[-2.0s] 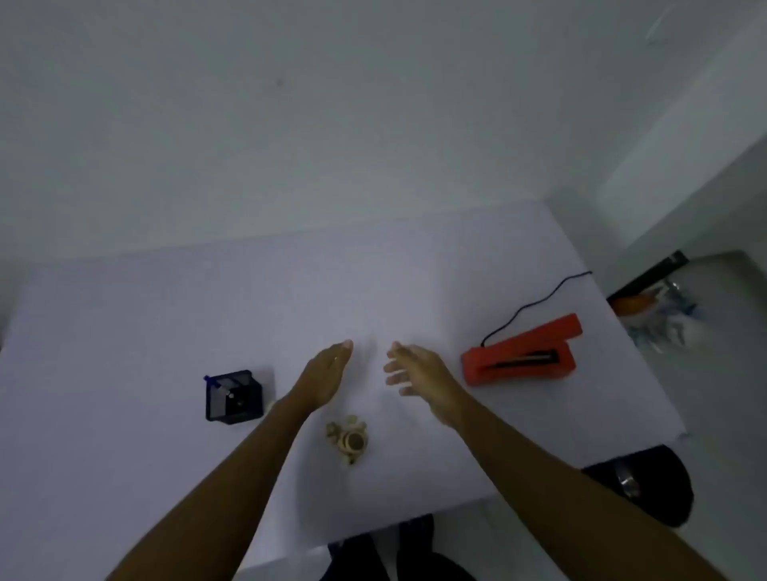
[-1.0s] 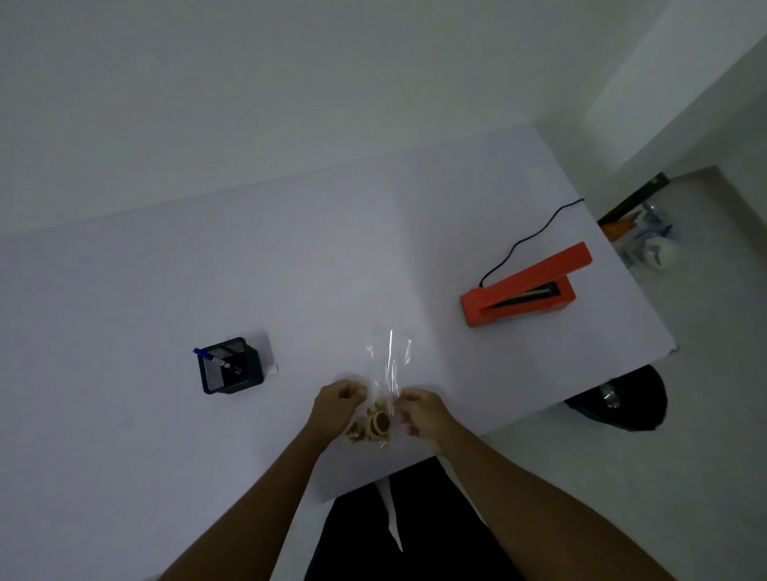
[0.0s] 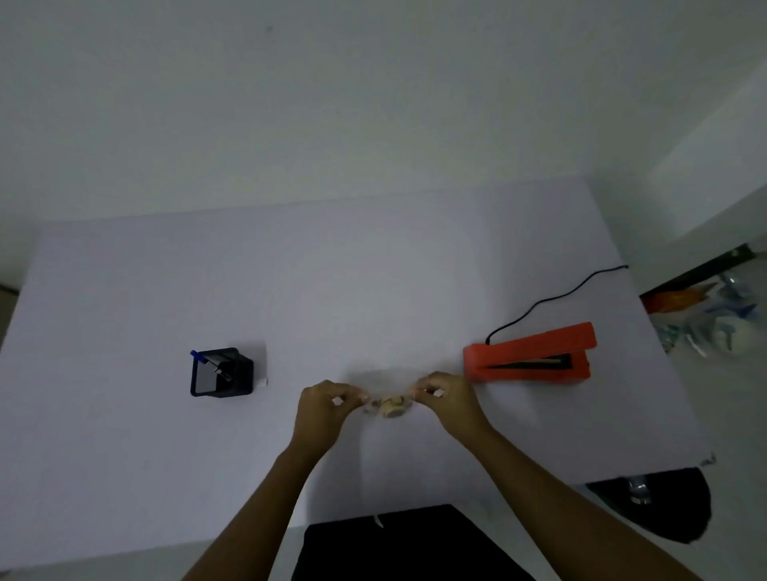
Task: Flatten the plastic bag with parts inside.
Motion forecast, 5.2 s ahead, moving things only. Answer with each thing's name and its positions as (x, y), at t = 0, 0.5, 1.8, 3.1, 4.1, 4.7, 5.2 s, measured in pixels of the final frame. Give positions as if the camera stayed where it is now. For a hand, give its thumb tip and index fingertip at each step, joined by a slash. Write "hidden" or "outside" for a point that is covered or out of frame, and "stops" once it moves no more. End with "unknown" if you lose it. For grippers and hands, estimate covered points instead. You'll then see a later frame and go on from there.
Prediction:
clear plastic bag with brass parts: (389, 401) (391, 396) (383, 392) (374, 382) (370, 388) (378, 385) (376, 380)
left hand: (366, 398)/(367, 394) (380, 395)/(381, 392) (368, 410)/(370, 404) (353, 407)/(353, 413) (354, 393)/(336, 402) (383, 407)/(377, 403) (418, 428)/(393, 397)
right hand: (411, 394)/(410, 390) (402, 397)/(400, 390) (398, 397)/(398, 399) (399, 400)/(400, 411) (394, 405)/(402, 412) (395, 405)/(413, 417) (404, 362)/(398, 380)

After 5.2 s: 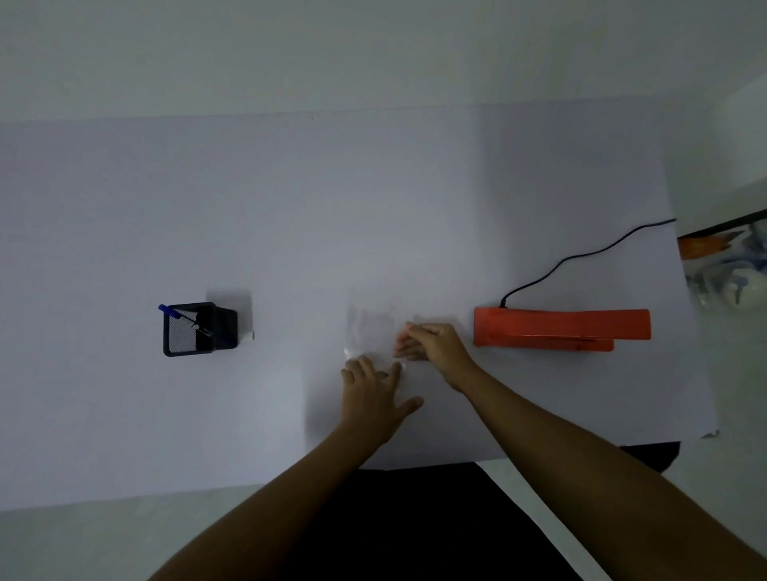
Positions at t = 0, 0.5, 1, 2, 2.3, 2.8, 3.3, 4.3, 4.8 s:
left hand: (420, 397)/(393, 359) (428, 419)/(397, 362) (428, 422)/(397, 362) (426, 425)/(397, 362) (430, 422)/(399, 361) stops
right hand: (408, 325)/(399, 342) (396, 303)/(379, 320) (399, 276)/(380, 289) (384, 265)/(365, 282) (390, 332)/(371, 347) (399, 277)/(383, 292) (373, 317)/(355, 332) (359, 284)/(344, 302) (387, 295)/(367, 312)

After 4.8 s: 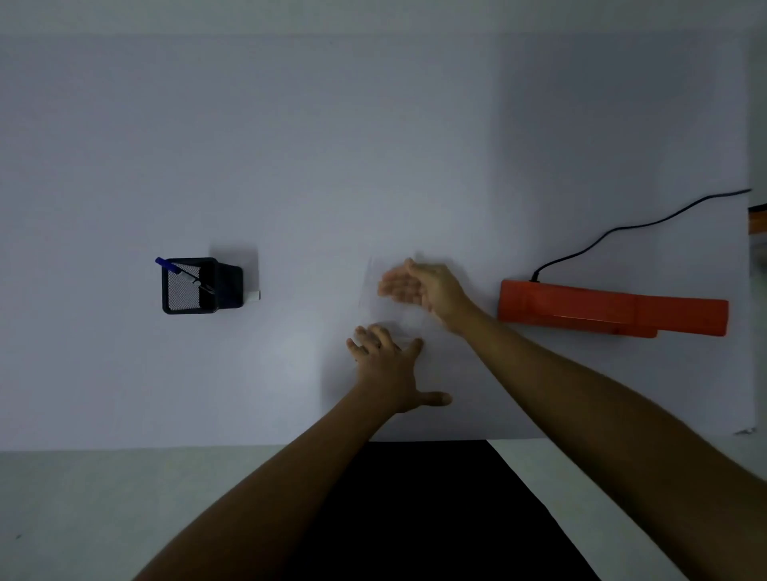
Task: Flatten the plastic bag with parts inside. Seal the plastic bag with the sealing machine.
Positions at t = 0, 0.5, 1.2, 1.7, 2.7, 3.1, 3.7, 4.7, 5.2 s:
clear plastic bag with brass parts: (393, 314) (395, 314) (391, 323) (393, 324) (380, 349) (452, 388) (579, 390) (585, 382) (580, 382)
left hand: (449, 398)/(415, 334) (449, 388)/(415, 336) (392, 270)/(363, 262) (385, 266)/(377, 286) (356, 314)/(368, 319) (436, 341)/(441, 344) (562, 352)/(566, 358) (575, 345)/(576, 353) (566, 347)/(569, 352)
right hand: (407, 261)/(385, 279) (424, 236)/(402, 249) (426, 237)/(402, 251) (430, 242)/(411, 250) (411, 333)/(398, 344) (489, 367)/(472, 377) (623, 369)/(608, 378) (618, 344)/(604, 351) (612, 351)/(600, 355)

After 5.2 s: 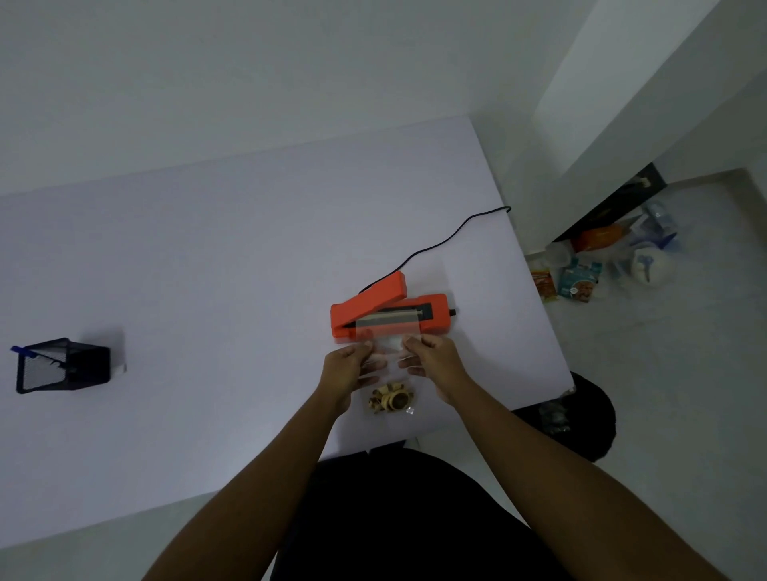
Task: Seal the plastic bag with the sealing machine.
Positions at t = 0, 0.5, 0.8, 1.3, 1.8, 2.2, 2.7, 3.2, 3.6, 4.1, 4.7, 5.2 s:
orange heat sealing machine: (389, 313) (389, 313) (387, 313) (388, 313) (391, 316) (390, 318) (391, 318) (390, 319) (391, 320) (391, 319) (387, 314) (370, 315)
right hand: (407, 341)/(402, 347) (434, 293)/(428, 315) (403, 267)/(409, 277) (426, 274)/(428, 284) (446, 285)/(446, 302) (447, 290)/(449, 305) (446, 300)/(450, 316) (446, 300)/(454, 320) (445, 300)/(452, 321) (445, 300)/(453, 323) (440, 279)/(442, 311) (375, 306)/(357, 281)

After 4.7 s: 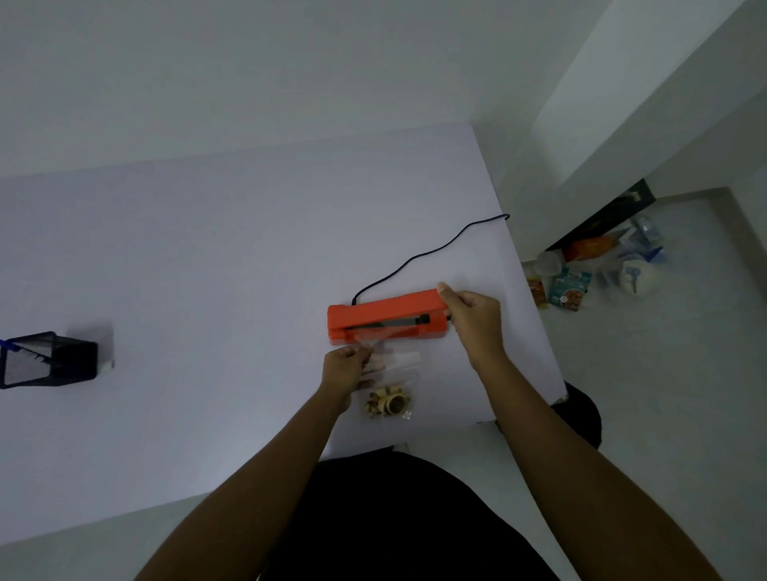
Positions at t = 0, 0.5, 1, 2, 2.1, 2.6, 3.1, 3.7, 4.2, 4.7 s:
clear plastic bag with brass parts: (388, 377) (388, 377) (390, 374) (387, 367) (388, 367) (393, 360) (403, 350) (347, 371) (168, 421) (112, 425)
left hand: (368, 347)/(373, 355) (367, 350)/(373, 356) (367, 346)/(372, 349) (368, 329)/(376, 333) (370, 328)/(378, 332) (381, 326)/(386, 332) (389, 330)/(397, 326) (327, 360)/(336, 361) (146, 408)/(152, 405) (92, 396)/(101, 394)
right hand: (442, 285)/(443, 316) (379, 309)/(361, 284) (451, 319)/(438, 286) (433, 343)/(438, 301) (433, 343)/(439, 301) (432, 342)/(439, 300) (435, 347)/(442, 306) (381, 347)/(376, 350) (205, 382)/(203, 384) (145, 380)/(152, 382)

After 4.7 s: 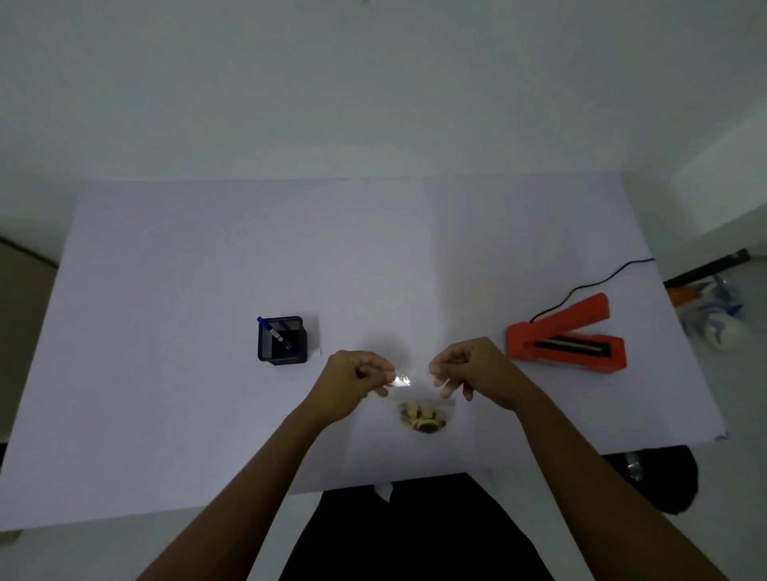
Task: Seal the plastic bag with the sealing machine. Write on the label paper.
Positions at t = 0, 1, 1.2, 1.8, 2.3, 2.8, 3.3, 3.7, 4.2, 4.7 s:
clear plastic bag with brass parts: (421, 401) (407, 344) (405, 347) (388, 336) stops
blue marker pen: (272, 331) (272, 331) (272, 331) (272, 331) (272, 321) (317, 329) (315, 343) (322, 351) (374, 343) (347, 367)
small blue pen cap: hidden hidden hidden hidden hidden (326, 297) (276, 355) (264, 361) (251, 368) (240, 373)
left hand: (391, 375)/(392, 374) (394, 364)/(387, 363) (393, 363)/(387, 365) (242, 337)/(245, 341) (255, 346)/(256, 352) (222, 332)/(225, 340) (284, 356)/(284, 359) (287, 362)/(271, 389) (240, 362)/(243, 366) (240, 373)/(236, 371)
right hand: (433, 367)/(432, 369) (422, 358)/(432, 349) (424, 355)/(433, 345) (277, 331)/(279, 334) (270, 327)/(276, 327) (329, 311)/(321, 300) (302, 321)/(288, 354) (301, 346)/(301, 366) (360, 331)/(351, 350) (334, 348)/(320, 373)

